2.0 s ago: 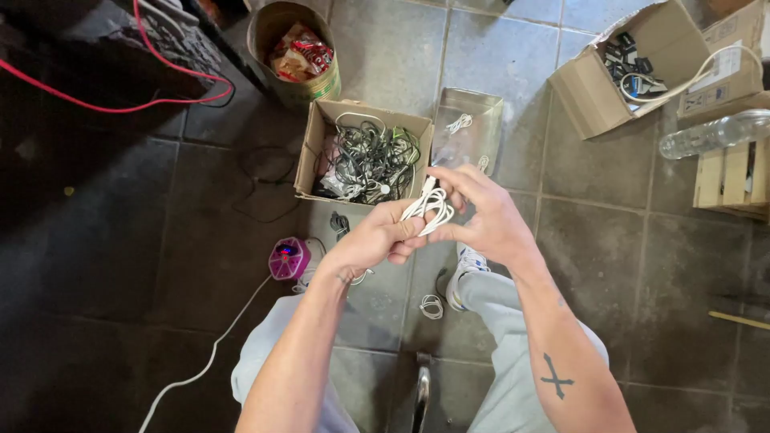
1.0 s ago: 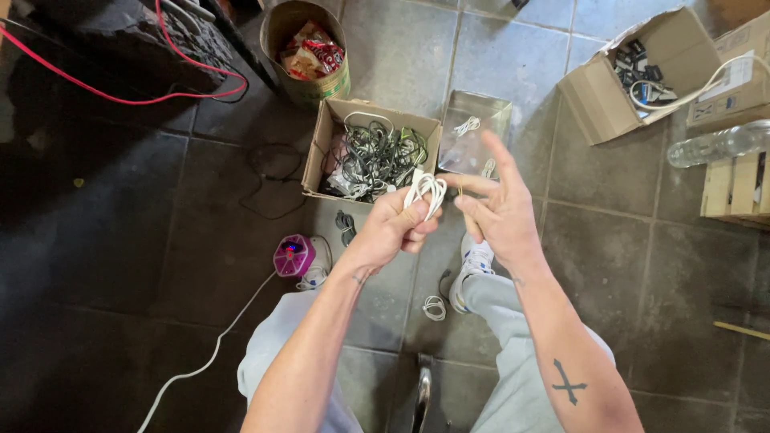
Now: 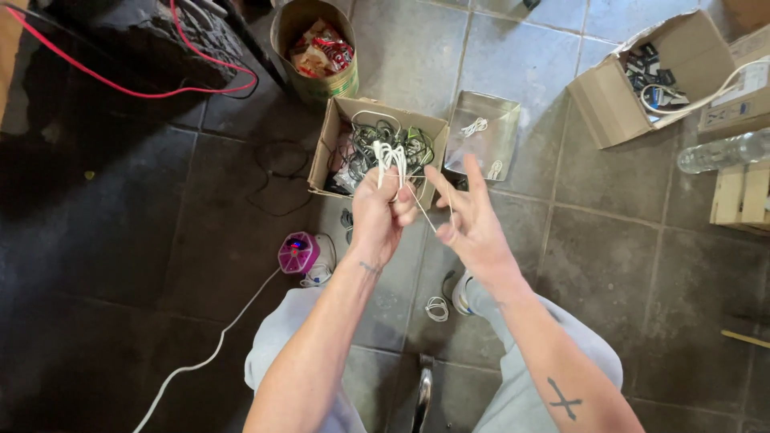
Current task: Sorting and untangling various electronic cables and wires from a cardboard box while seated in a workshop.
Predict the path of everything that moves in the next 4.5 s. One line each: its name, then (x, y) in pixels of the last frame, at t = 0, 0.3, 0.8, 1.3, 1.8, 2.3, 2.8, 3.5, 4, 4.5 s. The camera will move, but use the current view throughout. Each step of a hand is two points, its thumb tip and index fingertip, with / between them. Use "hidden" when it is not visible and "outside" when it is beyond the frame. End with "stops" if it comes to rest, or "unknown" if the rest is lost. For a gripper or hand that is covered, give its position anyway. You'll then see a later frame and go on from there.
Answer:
bundled white cable: (390, 165) (430, 233) (420, 235) (461, 178) (462, 163) stops
short black adapter cable: (445, 284) (445, 284) (445, 284) (445, 284) hidden hidden hidden hidden (447, 267) (429, 226)
left hand: (396, 167)/(394, 171) (429, 238)/(433, 229) (413, 243)/(414, 240) (462, 192)/(462, 191) (456, 170)/(453, 171) (415, 298)/(413, 305) (429, 323)/(435, 316) (417, 285)/(419, 280) (446, 255)/(429, 249) (402, 192)/(401, 189)
right hand: (433, 225)/(465, 157) (450, 250)/(478, 158) (504, 198)/(501, 162) (545, 177)/(546, 153) (472, 228)/(462, 223) (495, 223)/(490, 227) (480, 227)/(478, 225) (501, 225)/(499, 221) (500, 218)/(494, 216) (418, 253)/(423, 258)

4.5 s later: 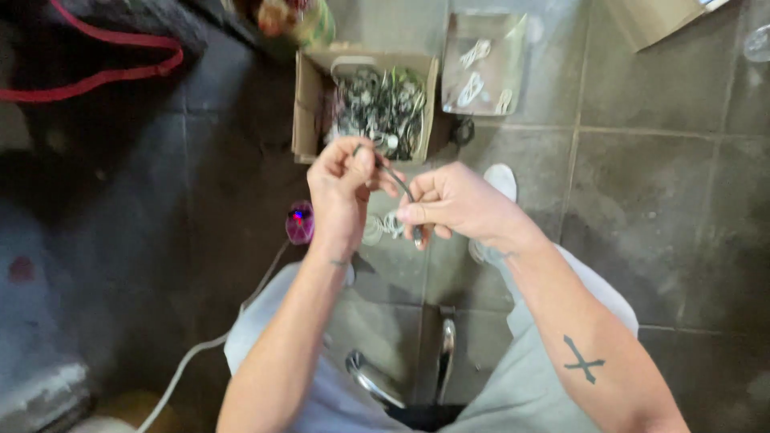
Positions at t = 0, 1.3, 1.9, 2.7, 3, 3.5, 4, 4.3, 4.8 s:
short black adapter cable: (399, 185) (396, 162) (399, 165) (421, 139) (421, 138) (427, 141) (426, 148) (428, 148) (420, 143)
left hand: (371, 147)/(373, 144) (371, 166)/(366, 154) (381, 168)/(376, 159) (394, 170)/(390, 158) (396, 181)/(402, 190) (407, 174)/(413, 169) (402, 169)/(409, 169) (403, 169)/(401, 172) (388, 154)/(377, 160)
right hand: (398, 216)/(407, 219) (384, 170)/(403, 172) (409, 153)/(398, 161) (389, 153)/(391, 144) (394, 154)/(396, 142) (396, 153)/(403, 147) (396, 155)/(408, 149) (400, 147)/(414, 149) (398, 139)/(415, 150)

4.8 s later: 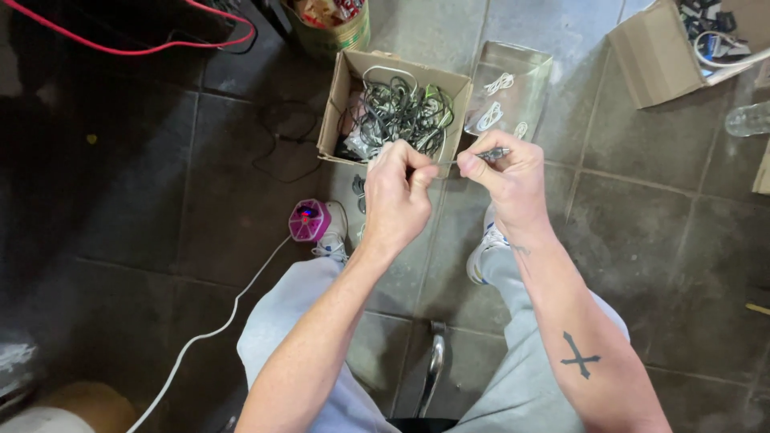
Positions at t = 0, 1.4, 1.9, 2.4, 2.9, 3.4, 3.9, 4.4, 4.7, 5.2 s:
short black adapter cable: (463, 161) (504, 172) (494, 169) (437, 178) (452, 138) (457, 128) (469, 145) (480, 142) stops
left hand: (437, 167)/(425, 171) (457, 175)/(456, 151) (468, 179)/(467, 164) (441, 169)/(439, 152) (411, 138)/(403, 137) (416, 144)/(416, 127) (434, 158)/(431, 139) (444, 167)/(441, 143) (439, 162)/(438, 140) (435, 160)/(437, 146)
right hand: (452, 155)/(465, 167) (483, 186)/(481, 182) (452, 172)/(452, 146) (434, 166)/(431, 161) (452, 140)/(441, 137) (507, 116)/(493, 114) (499, 118)/(488, 120) (509, 116)/(499, 123) (511, 118)/(500, 122) (507, 123)/(499, 123)

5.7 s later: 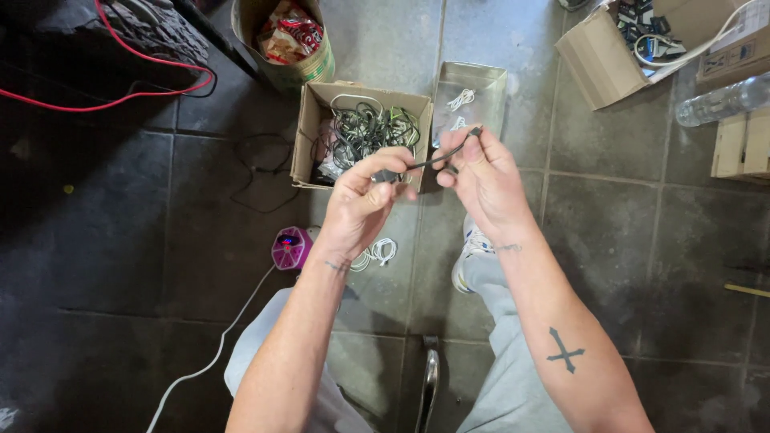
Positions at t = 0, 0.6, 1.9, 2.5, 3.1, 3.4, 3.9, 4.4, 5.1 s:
short black adapter cable: (431, 161) (426, 192) (373, 150) (444, 173) (496, 104) stops
white watch charger cable with round puck: hidden hidden (388, 174) (388, 174) (388, 174) (388, 174) (388, 174) (397, 155) (427, 93)
left hand: (393, 184)/(406, 167) (394, 186)/(405, 174) (380, 158)/(376, 154) (437, 164)/(438, 167) (432, 282)/(434, 283) (381, 196)/(380, 197) (381, 282)/(382, 283) (375, 183)/(371, 186) (379, 131)/(377, 133)
right hand: (466, 136)/(451, 146) (458, 149)/(443, 160) (445, 191)/(443, 185) (419, 251)/(420, 253) (420, 255)/(419, 257) (442, 210)/(446, 218) (468, 188)/(469, 198) (453, 197)/(454, 203) (446, 201)/(441, 199)

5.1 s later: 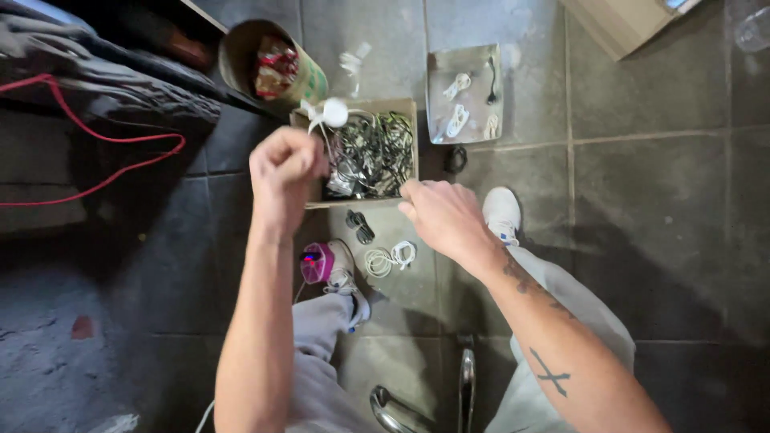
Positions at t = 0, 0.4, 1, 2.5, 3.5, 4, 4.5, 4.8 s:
white watch charger cable with round puck: (333, 113) (297, 252) (332, 198) (371, 203) (427, 195) (466, 137) (360, 171) (315, 192)
knotted white charger cable: (354, 63) (375, 114) stops
left hand: (312, 155)/(316, 155) (295, 246)/(299, 244) (336, 202)/(337, 196) (378, 203)/(380, 212) (416, 196)/(415, 199) (453, 149)/(456, 157) (359, 184)/(370, 186) (340, 204)/(345, 208)
right hand: (411, 205)/(409, 203) (358, 223)/(346, 201) (372, 183)/(367, 173) (384, 186)/(389, 207) (371, 230)/(368, 233) (430, 215)/(428, 208) (394, 224)/(404, 216) (360, 206)/(361, 206)

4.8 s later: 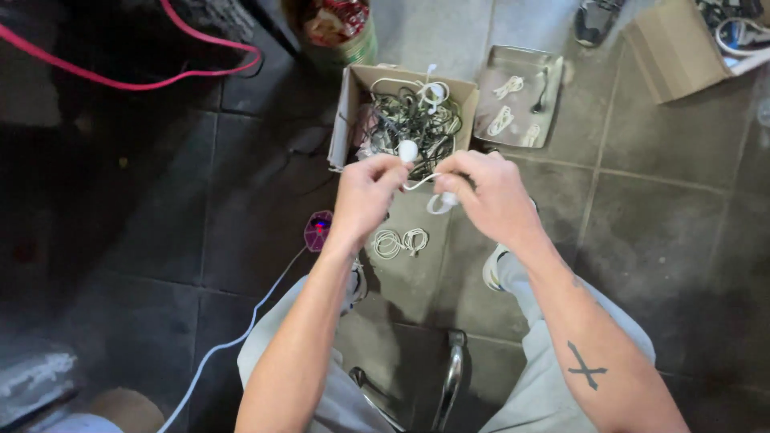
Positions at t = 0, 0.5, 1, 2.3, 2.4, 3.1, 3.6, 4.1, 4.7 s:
white watch charger cable with round puck: (408, 153) (426, 170) (402, 153) (423, 170) (428, 172) (415, 165) (418, 194) (423, 200) (418, 167)
left hand: (406, 173)/(410, 179) (430, 179)/(432, 193) (416, 164)/(426, 157) (433, 181)/(441, 187) (433, 180)/(448, 190) (424, 166)/(425, 195) (427, 200)/(420, 217) (433, 198)/(421, 182) (421, 165)/(417, 167)
right hand: (436, 180)/(436, 180) (430, 173)/(431, 174) (427, 184)/(436, 157) (434, 171)/(455, 161) (432, 171)/(454, 165) (425, 186)/(431, 175) (423, 197)/(415, 183) (417, 199)/(414, 199) (428, 168)/(422, 159)

